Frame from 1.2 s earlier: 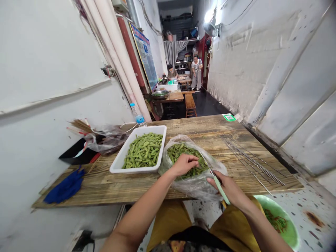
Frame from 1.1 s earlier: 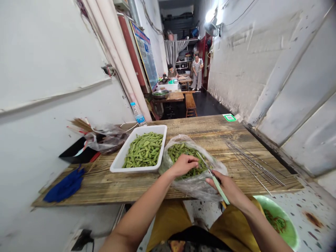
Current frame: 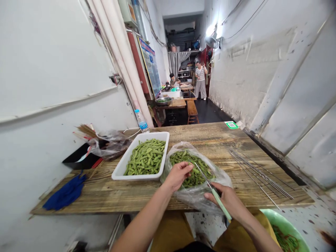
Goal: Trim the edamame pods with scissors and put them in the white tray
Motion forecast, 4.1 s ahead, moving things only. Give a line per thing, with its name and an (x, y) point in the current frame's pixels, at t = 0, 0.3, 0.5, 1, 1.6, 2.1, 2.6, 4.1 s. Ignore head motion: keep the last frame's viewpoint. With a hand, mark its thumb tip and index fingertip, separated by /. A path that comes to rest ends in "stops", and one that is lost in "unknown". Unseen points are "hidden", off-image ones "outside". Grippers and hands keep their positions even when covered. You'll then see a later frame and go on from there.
scissors with pale green handles: (211, 188) (210, 184) (210, 186) (214, 191) (218, 188) (209, 178) (205, 182) (202, 187)
green edamame pod: (191, 166) (195, 170) (196, 172) hidden hidden hidden hidden hidden
green edamame pod: hidden hidden hidden hidden hidden (192, 161) (190, 168) hidden
left hand: (195, 167)/(193, 167) (197, 170)/(195, 176) (198, 173)/(193, 181) unknown
right hand: (206, 194)/(206, 189) (206, 191)/(205, 180) (205, 191)/(204, 185) (209, 198)/(211, 198) (212, 193)/(215, 194) (203, 182)/(202, 178) (201, 186)/(201, 188) (195, 188)/(202, 197)

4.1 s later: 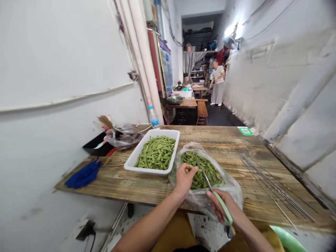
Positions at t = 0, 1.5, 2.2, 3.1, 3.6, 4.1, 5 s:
scissors with pale green handles: (212, 191) (222, 197) (228, 198) (218, 186) (212, 184) (207, 182) (207, 181)
green edamame pod: hidden hidden hidden (195, 158) (197, 163) (196, 168) (195, 166)
right hand: (205, 191)/(211, 202) (216, 199)/(214, 199) (221, 199)/(219, 197) (210, 189)/(211, 190) unknown

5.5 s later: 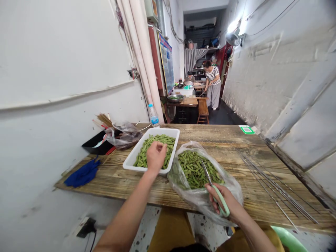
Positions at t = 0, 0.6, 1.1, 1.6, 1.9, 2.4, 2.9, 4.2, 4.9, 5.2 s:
scissors with pale green handles: (212, 184) (215, 188) (213, 184) (212, 184) (211, 185) (211, 186) (211, 189) (216, 190) (213, 185) (211, 185)
green edamame pod: hidden hidden (197, 165) (199, 166) (198, 167) (192, 163) (199, 177) hidden hidden hidden
left hand: (166, 145)/(164, 146) (187, 160)/(188, 161) (198, 168)/(200, 167) (203, 165)/(200, 165) (203, 166)/(199, 166) (198, 163)/(195, 164) (205, 178)/(199, 184) unknown
right hand: (205, 185)/(206, 191) (209, 188)/(209, 194) (206, 186)/(205, 186) (205, 186)/(204, 186) (202, 187)/(203, 190) (203, 189)/(203, 187) (205, 195)/(201, 186) (211, 192)/(209, 193) (208, 184)/(210, 195) (206, 182)/(208, 194)

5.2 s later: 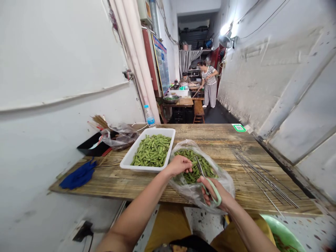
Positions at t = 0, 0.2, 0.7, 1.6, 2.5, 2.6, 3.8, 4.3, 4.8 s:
scissors with pale green handles: (205, 178) (204, 181) (207, 180) (207, 181) (209, 183) (210, 184) (202, 180) stops
left hand: (194, 166)/(193, 168) (193, 165)/(192, 164) (195, 160)/(194, 161) (197, 165)/(196, 166) (185, 152)/(186, 154) (187, 154)/(188, 155) (193, 165)/(191, 167) (190, 158)/(186, 159) (189, 158)/(183, 161)
right hand: (200, 175)/(202, 186) (197, 179)/(201, 188) (200, 184)/(200, 181) (202, 185)/(199, 181) (204, 187)/(203, 189) (205, 187)/(204, 188) (195, 182)/(201, 188) (199, 181)/(198, 185) (198, 180)/(202, 188)

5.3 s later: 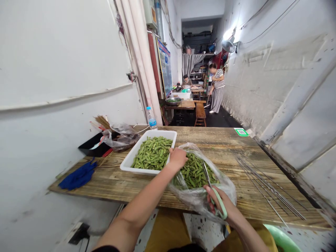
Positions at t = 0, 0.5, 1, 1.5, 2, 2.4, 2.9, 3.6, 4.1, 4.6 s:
scissors with pale green handles: (211, 186) (211, 187) (207, 183) (203, 187) (205, 184) (204, 184) (210, 185) (207, 183) (203, 184) (208, 185)
green edamame pod: hidden (189, 157) (193, 165) (190, 168) (193, 166) (194, 168) hidden hidden hidden hidden
green edamame pod: hidden hidden hidden hidden hidden hidden hidden (191, 162) (194, 169) (192, 163)
left hand: (187, 158)/(185, 159) (191, 155)/(192, 156) (197, 162)/(194, 165) (194, 169)/(190, 172) (195, 164)/(191, 163) (196, 167)/(192, 167) (185, 151)/(187, 151) (193, 160)/(191, 161) (197, 167)/(193, 168) (195, 164)/(192, 161)
right hand: (205, 187)/(205, 194) (204, 187)/(204, 191) (199, 187)/(203, 189) (196, 189)/(201, 195) (199, 183)/(202, 194) (198, 184)/(202, 194) (207, 186)/(208, 198) (201, 182)/(203, 191) (197, 183)/(200, 192) (202, 183)/(204, 193)

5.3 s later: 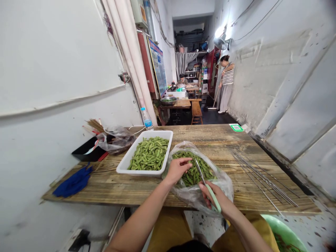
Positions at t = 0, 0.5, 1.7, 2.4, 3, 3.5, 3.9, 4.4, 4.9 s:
scissors with pale green handles: (205, 183) (205, 183) (213, 183) (205, 182) (200, 185) (204, 182) (205, 184) (218, 183) (216, 185)
green edamame pod: (191, 162) (193, 171) hidden hidden hidden hidden hidden hidden hidden
green edamame pod: hidden hidden hidden (192, 165) (185, 171) (190, 168) (189, 165) (192, 161) hidden
left hand: (193, 165)/(193, 161) (196, 170)/(195, 172) (193, 168)/(191, 169) (197, 168)/(195, 168) (190, 171)/(187, 170) (193, 167)/(189, 166) (191, 166)/(187, 165) (195, 155)/(194, 160) (199, 174)/(198, 173)
right hand: (199, 184)/(199, 188) (200, 189)/(200, 188) (206, 185)/(206, 186) (199, 187)/(201, 188) (195, 189)/(200, 194) (199, 182)/(202, 192) (201, 183)/(205, 192) (214, 183)/(215, 191) (211, 186)/(212, 191)

